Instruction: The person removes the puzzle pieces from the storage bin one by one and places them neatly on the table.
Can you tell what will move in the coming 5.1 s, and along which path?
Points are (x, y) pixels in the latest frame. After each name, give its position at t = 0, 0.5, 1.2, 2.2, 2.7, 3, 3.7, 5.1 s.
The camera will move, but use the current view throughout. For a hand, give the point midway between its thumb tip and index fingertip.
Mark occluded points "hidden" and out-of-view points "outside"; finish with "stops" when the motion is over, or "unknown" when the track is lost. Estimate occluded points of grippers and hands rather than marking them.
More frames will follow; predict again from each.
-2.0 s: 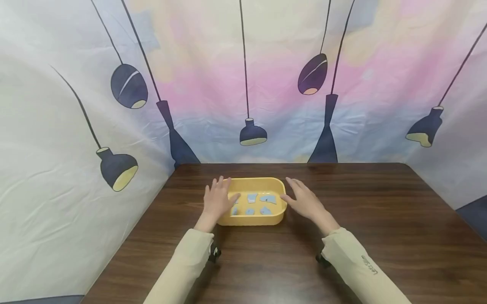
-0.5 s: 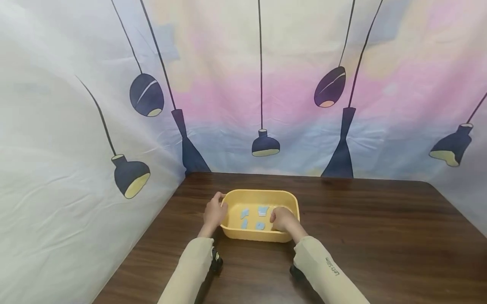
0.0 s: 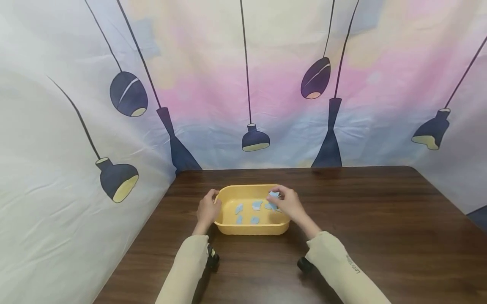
light blue puzzle piece: (274, 195) (311, 209) (304, 217) stops
blue puzzle piece with red mark: (255, 220) (255, 220) (255, 220) (255, 220) (255, 220) (255, 220) (254, 222) (274, 184)
right hand: (263, 196) (303, 202) (296, 215) (252, 201) (244, 214) (246, 223) (248, 226) (272, 189)

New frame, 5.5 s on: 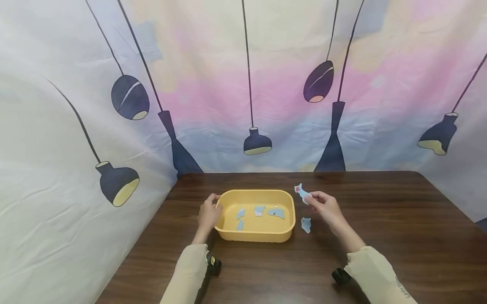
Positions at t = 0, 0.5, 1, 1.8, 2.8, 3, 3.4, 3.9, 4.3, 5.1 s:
blue puzzle piece with red mark: (303, 193) (319, 212) (321, 224) stops
narrow light blue puzzle piece: (240, 225) (240, 225) (240, 225) (240, 225) (240, 225) (240, 225) (240, 225) (240, 221) (251, 212) (298, 205)
right hand: (300, 198) (316, 215) (320, 227) (294, 201) (229, 221) (232, 227) (232, 227) (233, 219) (245, 210) (292, 201)

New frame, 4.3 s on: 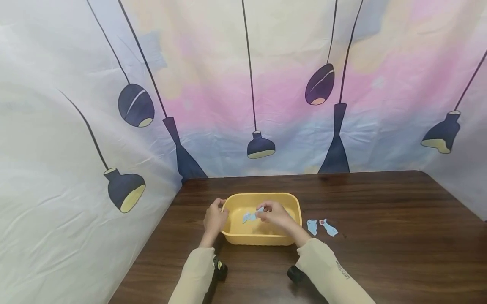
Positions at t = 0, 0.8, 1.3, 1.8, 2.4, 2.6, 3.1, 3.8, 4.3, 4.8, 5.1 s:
narrow light blue puzzle piece: (256, 215) (304, 207) (333, 215) (341, 224) stops
right hand: (250, 213) (298, 203) (328, 210) (337, 217) (341, 217) (337, 213) (295, 200) (270, 201) (270, 208) (270, 218) (268, 220)

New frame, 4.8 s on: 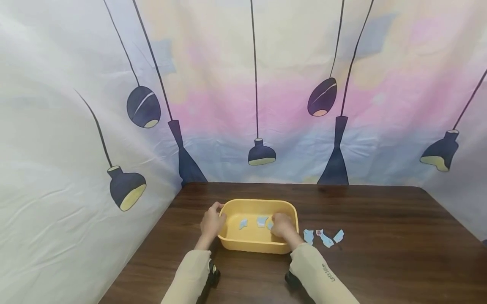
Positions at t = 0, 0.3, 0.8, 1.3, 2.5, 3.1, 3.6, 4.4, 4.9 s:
large blue puzzle piece with dark dot: (271, 225) (271, 225) (268, 211) (292, 210) (356, 237) stops
right hand: (267, 225) (265, 227) (258, 207) (283, 205) (349, 230) (345, 227) (310, 214) (254, 216) (256, 219)

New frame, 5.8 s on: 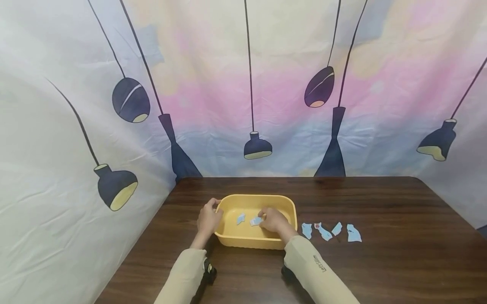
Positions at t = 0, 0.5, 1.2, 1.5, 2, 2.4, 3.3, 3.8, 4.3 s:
blue puzzle piece with white edge: (256, 221) (258, 220) (255, 211) (269, 206) (311, 206) (341, 214) (364, 228) (364, 230) hidden
right hand: (253, 222) (254, 221) (252, 209) (267, 204) (309, 205) (341, 213) (367, 231) (365, 227) (330, 211)

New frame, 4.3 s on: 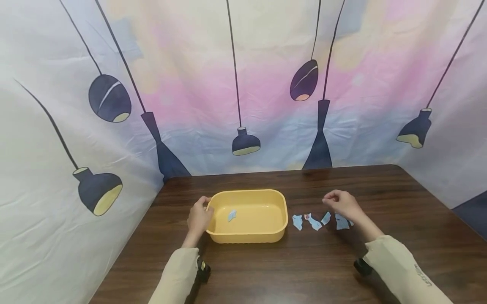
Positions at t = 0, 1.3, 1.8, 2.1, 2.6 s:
right hand: (319, 202) (229, 211) (227, 215) (226, 218) unknown

